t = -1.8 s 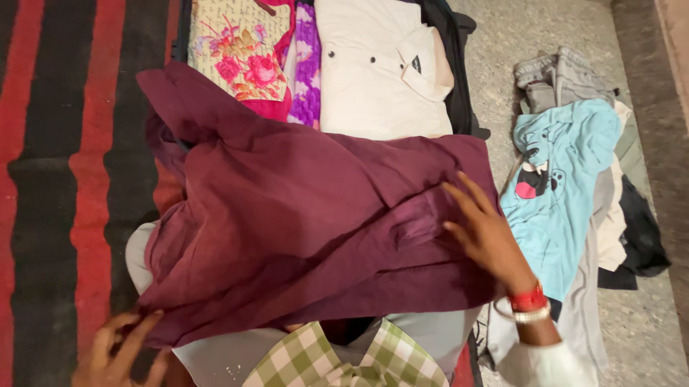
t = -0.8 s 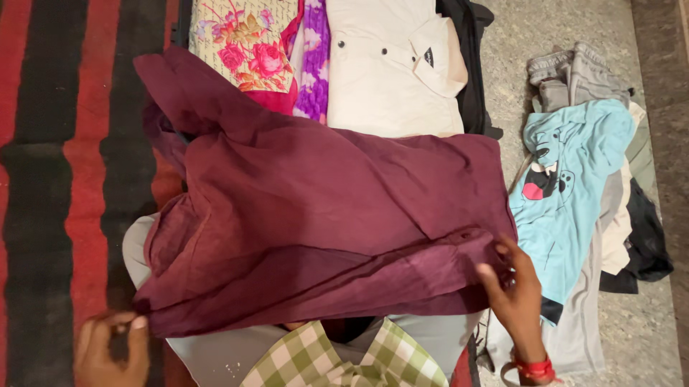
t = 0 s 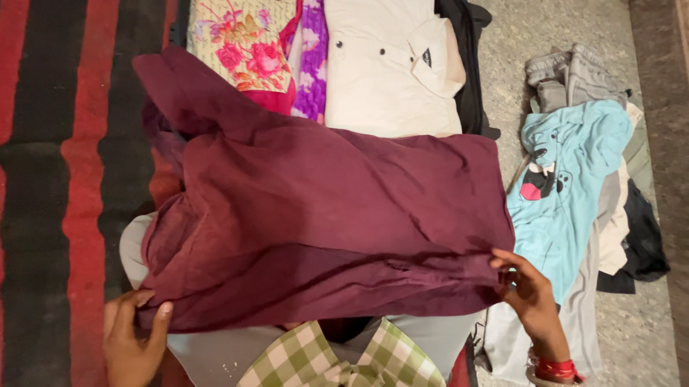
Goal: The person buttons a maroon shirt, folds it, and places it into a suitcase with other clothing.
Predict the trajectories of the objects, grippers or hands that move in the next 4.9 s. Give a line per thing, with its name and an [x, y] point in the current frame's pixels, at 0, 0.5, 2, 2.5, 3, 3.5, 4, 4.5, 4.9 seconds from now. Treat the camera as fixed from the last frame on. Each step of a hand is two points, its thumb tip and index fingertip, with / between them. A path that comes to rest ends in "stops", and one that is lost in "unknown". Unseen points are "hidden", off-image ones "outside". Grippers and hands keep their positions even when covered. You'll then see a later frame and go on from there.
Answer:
maroon shirt: [323, 221] [323, 222] [327, 222] [327, 223] [326, 209] [325, 208] [320, 231] [321, 246] [324, 248]
left hand: [170, 305]/[151, 294] [166, 297]/[154, 296] [152, 159]/[148, 152] [178, 69]/[163, 68] outside [199, 63]/[192, 39] [125, 171]/[108, 158] [164, 246]/[146, 228] [173, 256]/[157, 257]
right hand: [501, 290]/[497, 255] [511, 266]/[510, 252] [519, 174]/[519, 162] [477, 140]/[477, 134] [514, 124]/[509, 123] [490, 144]/[489, 131] [518, 187]/[523, 182] [481, 238]/[479, 228] [476, 233]/[520, 212]

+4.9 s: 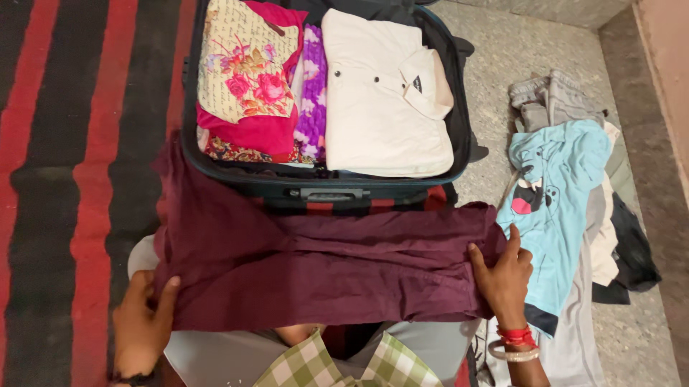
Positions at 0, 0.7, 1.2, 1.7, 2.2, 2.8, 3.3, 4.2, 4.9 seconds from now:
maroon shirt: [325, 269] [320, 306] [329, 305] [310, 294] [320, 292] [325, 298] [324, 301] [316, 294] [327, 300]
left hand: [177, 281]/[161, 283] [147, 363]/[123, 345] [245, 218]/[232, 196] [162, 203]/[152, 192] [164, 206]/[157, 198] [142, 267]/[136, 253] [176, 315]/[161, 300] [177, 317]/[169, 324] [160, 326]/[153, 327]
right hand: [472, 249]/[512, 227] [498, 295]/[524, 285] [437, 278]/[439, 252] [437, 266]/[442, 254] [494, 235]/[487, 221] [492, 277]/[487, 262] [393, 243]/[385, 231] [252, 185]/[259, 94] [518, 330]/[500, 292]

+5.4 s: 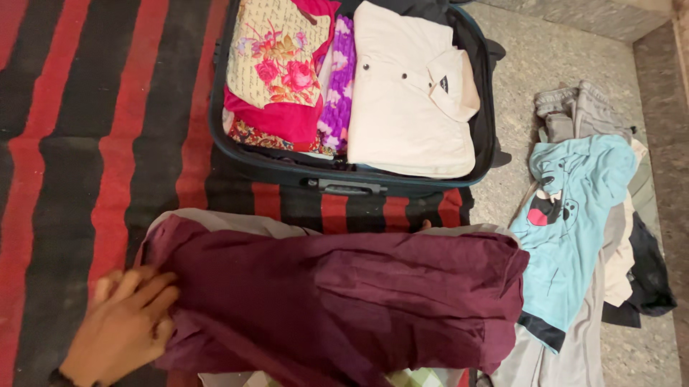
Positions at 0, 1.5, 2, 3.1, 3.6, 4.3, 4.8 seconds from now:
maroon shirt: [334, 301] [329, 294] [326, 289] [325, 289] [325, 287] [329, 295] [328, 295]
left hand: [172, 311]/[181, 287] [224, 252]/[216, 251] [228, 265]/[227, 242] [220, 222]/[218, 201] [288, 294]/[300, 256] [256, 217]/[270, 212] [249, 211]/[261, 201]

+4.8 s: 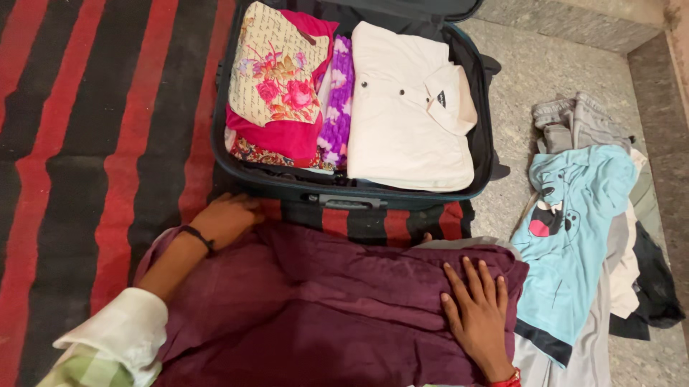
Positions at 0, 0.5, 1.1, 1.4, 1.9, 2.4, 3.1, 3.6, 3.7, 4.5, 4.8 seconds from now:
maroon shirt: [332, 312] [336, 307] [337, 312] [332, 313] [323, 309] [325, 308] [322, 307] [326, 312] [327, 312] [285, 307] [277, 306]
left hand: [252, 227]/[264, 218] [217, 278]/[229, 264] [243, 245]/[239, 229] [218, 241]/[206, 220] [220, 244]/[208, 217] [249, 252]/[240, 225] [280, 290]/[285, 256] [368, 312]/[370, 277] [398, 317]/[398, 282] [353, 300]/[361, 280] [350, 310]/[353, 294]
right hand: [444, 295]/[448, 266] [446, 293]/[449, 264] [441, 291]/[447, 259] [467, 285]/[476, 257] [488, 298]/[530, 285] [499, 304]/[518, 292] [497, 312]/[500, 300] [505, 320]/[509, 301] [506, 321]/[511, 299] [386, 355]/[381, 301] [441, 285]/[442, 272]

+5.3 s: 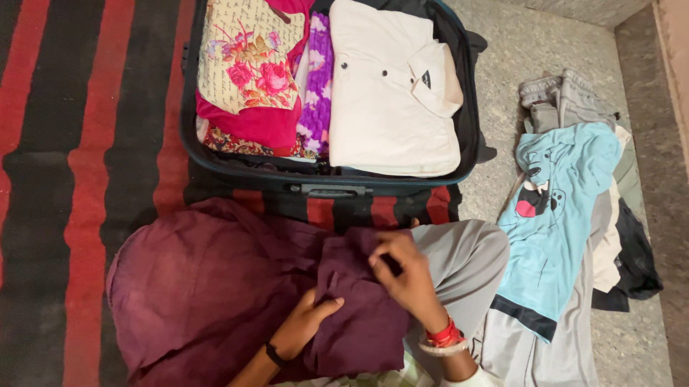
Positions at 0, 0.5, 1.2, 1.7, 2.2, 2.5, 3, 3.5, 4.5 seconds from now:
maroon shirt: [264, 296] [263, 296] [263, 295] [261, 293] [252, 293] [251, 293] [249, 295] [269, 298] [361, 297]
left hand: [337, 302]/[345, 287] [334, 314]/[336, 272] [330, 308]/[332, 270] [327, 307]/[334, 274] [280, 301]/[285, 275] [279, 304]/[276, 270] [309, 248]/[315, 222] [180, 223]/[151, 205] [305, 221]/[316, 214]
right hand: [373, 259]/[378, 251] [349, 303]/[359, 280] [360, 309]/[363, 292] [342, 289]/[344, 252] [299, 302]/[304, 252] [392, 274]/[404, 246] [386, 299]/[406, 274] [389, 312]/[399, 278] [339, 378]/[326, 340]

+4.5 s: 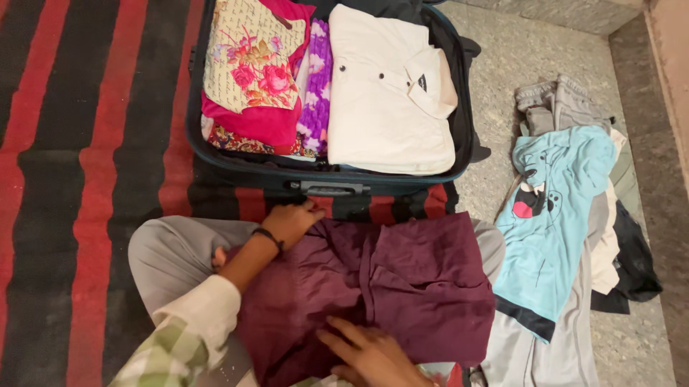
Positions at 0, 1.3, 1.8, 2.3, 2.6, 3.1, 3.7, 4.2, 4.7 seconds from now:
maroon shirt: [361, 292] [357, 290] [405, 284] [434, 272] [435, 281] [428, 280] [424, 288] [420, 286] [412, 288]
left hand: [307, 220]/[318, 213] [250, 304]/[225, 301] [359, 333]/[365, 297] [478, 365]/[496, 329] [433, 337]/[448, 305] [428, 332]/[431, 304] [379, 291]/[370, 278] [376, 296]/[367, 257] [365, 298]/[381, 291]
right hand: [339, 369]/[326, 333] [305, 294]/[310, 258] [328, 292]/[318, 269] [449, 292]/[426, 268] [510, 296]/[485, 264] [503, 298]/[527, 269] [485, 309]/[482, 290] [466, 324]/[468, 295] [459, 335]/[443, 318]

